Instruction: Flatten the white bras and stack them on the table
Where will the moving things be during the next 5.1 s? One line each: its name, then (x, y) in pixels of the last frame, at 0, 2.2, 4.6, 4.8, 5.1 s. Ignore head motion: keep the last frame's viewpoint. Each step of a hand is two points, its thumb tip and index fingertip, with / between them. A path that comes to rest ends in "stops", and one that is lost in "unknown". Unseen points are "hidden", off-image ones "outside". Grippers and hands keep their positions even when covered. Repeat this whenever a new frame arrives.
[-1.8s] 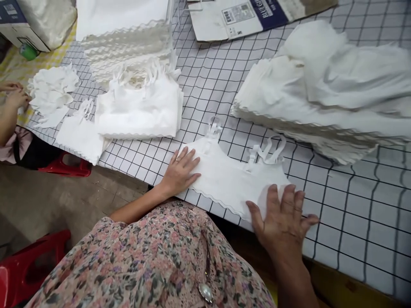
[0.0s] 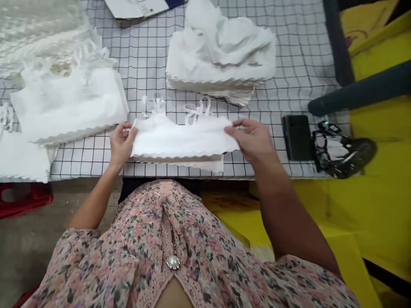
white bra: (182, 139) (55, 109) stops
white bra: (225, 43) (225, 43) (218, 39) (217, 35) outside
left hand: (138, 124)/(131, 128) (8, 105)/(5, 105) (180, 93)/(183, 92) (177, 107)/(178, 110) (164, 112)/(165, 114)
right hand: (218, 124)/(231, 125) (123, 105)/(129, 106) (199, 46)/(207, 46) (204, 34)/(212, 44) outside

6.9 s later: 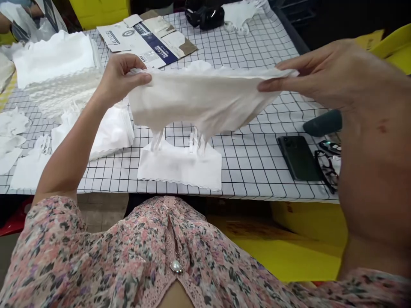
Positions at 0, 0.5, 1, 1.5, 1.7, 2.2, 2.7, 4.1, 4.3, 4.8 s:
white bra: (202, 98) (183, 155) (183, 164) (186, 166) (186, 167) (185, 167) (182, 162) stops
left hand: (157, 79)/(144, 77) (145, 163)/(149, 165) (144, 171)/(149, 171) (150, 177)/(159, 172) (162, 172)/(168, 168) (166, 165)/(169, 163) stops
right hand: (250, 84)/(259, 82) (223, 163)/(214, 165) (227, 183)/(216, 181) (216, 190)/(211, 174) (211, 171)/(204, 165) (159, 142)/(159, 146) (169, 135)/(172, 137) (174, 136)/(173, 138) (169, 129)/(171, 127) (164, 118)/(166, 117)

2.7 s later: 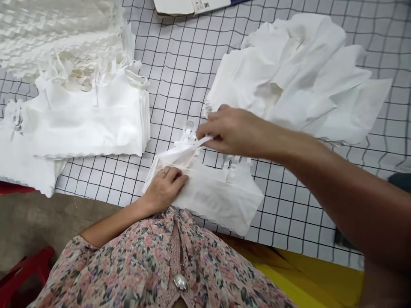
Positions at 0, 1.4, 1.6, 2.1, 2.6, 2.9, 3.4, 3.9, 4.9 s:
white bra: (205, 187) (206, 186) (207, 188) (207, 189) (204, 187) (202, 185) (198, 184) (199, 182) (204, 183)
left hand: (181, 182)/(185, 179) (182, 180)/(185, 177) (182, 180)/(185, 177) (181, 179)/(184, 177) (178, 177)/(184, 173) (177, 175)/(183, 171) (214, 151)/(211, 149) (239, 148)/(236, 134) (251, 139)/(246, 129)
right hand: (198, 144)/(201, 148) (200, 139)/(199, 142) (199, 133)/(205, 131) (200, 116)/(201, 113) (267, 141)/(252, 138) (257, 142)/(242, 136) (202, 202)/(202, 179) (197, 203)/(197, 180) (196, 203)/(198, 180)

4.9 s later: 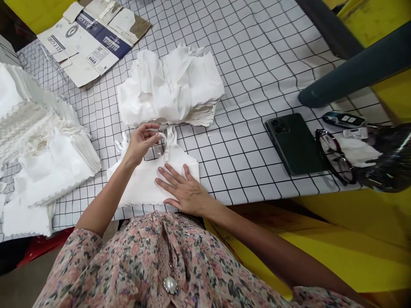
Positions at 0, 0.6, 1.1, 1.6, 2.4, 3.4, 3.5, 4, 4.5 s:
left hand: (162, 136)/(159, 130) (160, 136)/(161, 129) (163, 135)/(161, 130) (163, 137)/(160, 132) (174, 132)/(172, 129) (169, 178)/(172, 176) (169, 178)/(172, 176) (169, 178)/(173, 176) (171, 185)/(173, 177)
right hand: (164, 199)/(155, 180) (164, 199)/(155, 179) (177, 164)/(168, 155) (185, 138)/(180, 139) (189, 164)/(182, 160) (175, 148)/(175, 148) (175, 149)/(174, 150) (185, 131)/(181, 132) (180, 144)/(173, 131)

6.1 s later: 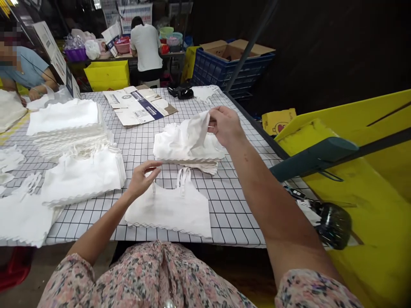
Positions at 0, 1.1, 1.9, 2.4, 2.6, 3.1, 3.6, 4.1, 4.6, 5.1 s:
white bra: (191, 135) (179, 149) (184, 164) (190, 168) (193, 168) (190, 168) (181, 174) (181, 178) (194, 174) (194, 168)
left hand: (162, 169)/(164, 166) (163, 116)/(168, 123) (177, 152)/(174, 152) (186, 155)/(179, 160) (186, 164)/(187, 168) (179, 138)/(175, 150) (190, 142)/(181, 146) (192, 159)/(184, 160) (177, 190)/(169, 182) (140, 160)/(135, 152)
right hand: (204, 109)/(210, 115) (173, 112)/(180, 117) (189, 142)/(192, 142) (197, 141)/(201, 142) (199, 139)/(203, 140) (197, 142)/(201, 143) (191, 153)/(202, 145) (187, 152)/(198, 162) (207, 134)/(219, 138) (240, 144)/(247, 141)

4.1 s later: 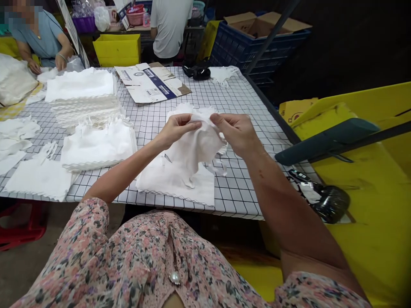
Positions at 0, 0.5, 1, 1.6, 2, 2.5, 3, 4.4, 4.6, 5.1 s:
white bra: (196, 141) (210, 136) (210, 131) (185, 166) (183, 175) (181, 180) (180, 178) (177, 177) stops
left hand: (209, 125)/(199, 129) (188, 159)/(180, 153) (154, 129)/(150, 122) (145, 164)/(149, 163) (140, 175)/(146, 177) (161, 184)/(158, 164) (167, 180)/(166, 159) (165, 172)/(165, 155) (166, 140)/(167, 134) (175, 124)/(172, 120)
right hand: (205, 117)/(212, 131) (230, 94)/(239, 104) (260, 109)/(265, 110) (220, 173)/(221, 174) (218, 194)/(215, 194) (190, 197)/(199, 176) (187, 154)/(181, 153) (194, 129)/(195, 132) (228, 123)/(233, 125) (229, 129)/(232, 128)

